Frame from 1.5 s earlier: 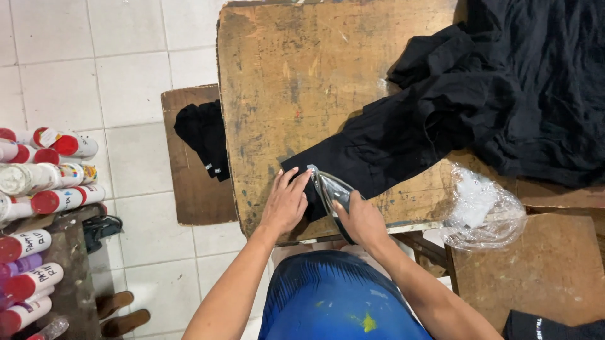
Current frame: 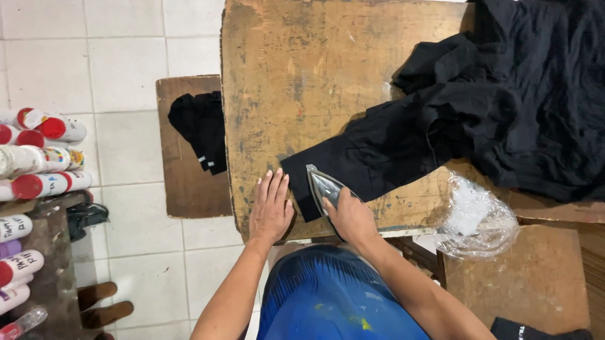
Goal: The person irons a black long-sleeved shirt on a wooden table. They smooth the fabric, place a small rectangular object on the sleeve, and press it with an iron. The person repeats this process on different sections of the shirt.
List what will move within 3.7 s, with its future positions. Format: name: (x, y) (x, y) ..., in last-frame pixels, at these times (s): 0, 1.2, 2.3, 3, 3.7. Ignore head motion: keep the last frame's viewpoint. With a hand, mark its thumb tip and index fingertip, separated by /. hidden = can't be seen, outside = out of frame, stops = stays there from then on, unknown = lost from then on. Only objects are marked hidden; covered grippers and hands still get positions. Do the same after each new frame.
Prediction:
clothes iron: (328, 195) (363, 238) (541, 294) stops
left hand: (290, 200)/(287, 175) (292, 208)/(284, 182) (290, 195)/(283, 187) (302, 200)/(279, 177) (311, 201)/(304, 183)
right hand: (323, 202)/(343, 207) (360, 242)/(376, 242) (553, 318)/(544, 313) (441, 212)/(440, 211) (447, 137)/(457, 128)

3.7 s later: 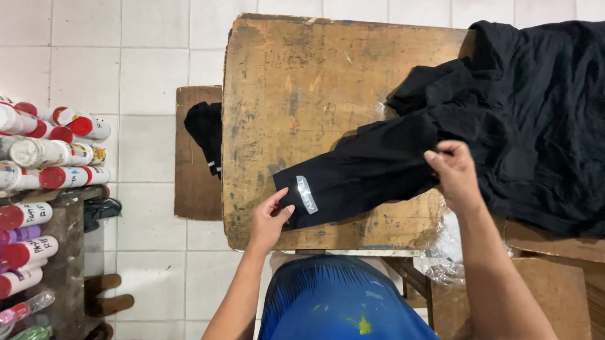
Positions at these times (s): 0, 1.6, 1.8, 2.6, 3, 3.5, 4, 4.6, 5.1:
black shirt sleeve with label: (383, 165) (47, 98) (153, 101) (200, 138) stops
plain black shirt sleeve: hidden hidden hidden hidden hidden (556, 122) (556, 122) (564, 129) (604, 60)
left hand: (290, 208)/(286, 189) outside outside (122, 182)/(121, 182) (166, 207)/(163, 205) (300, 212)/(280, 184) (308, 218)/(284, 183) (310, 215)/(282, 184) (313, 216)/(290, 182)

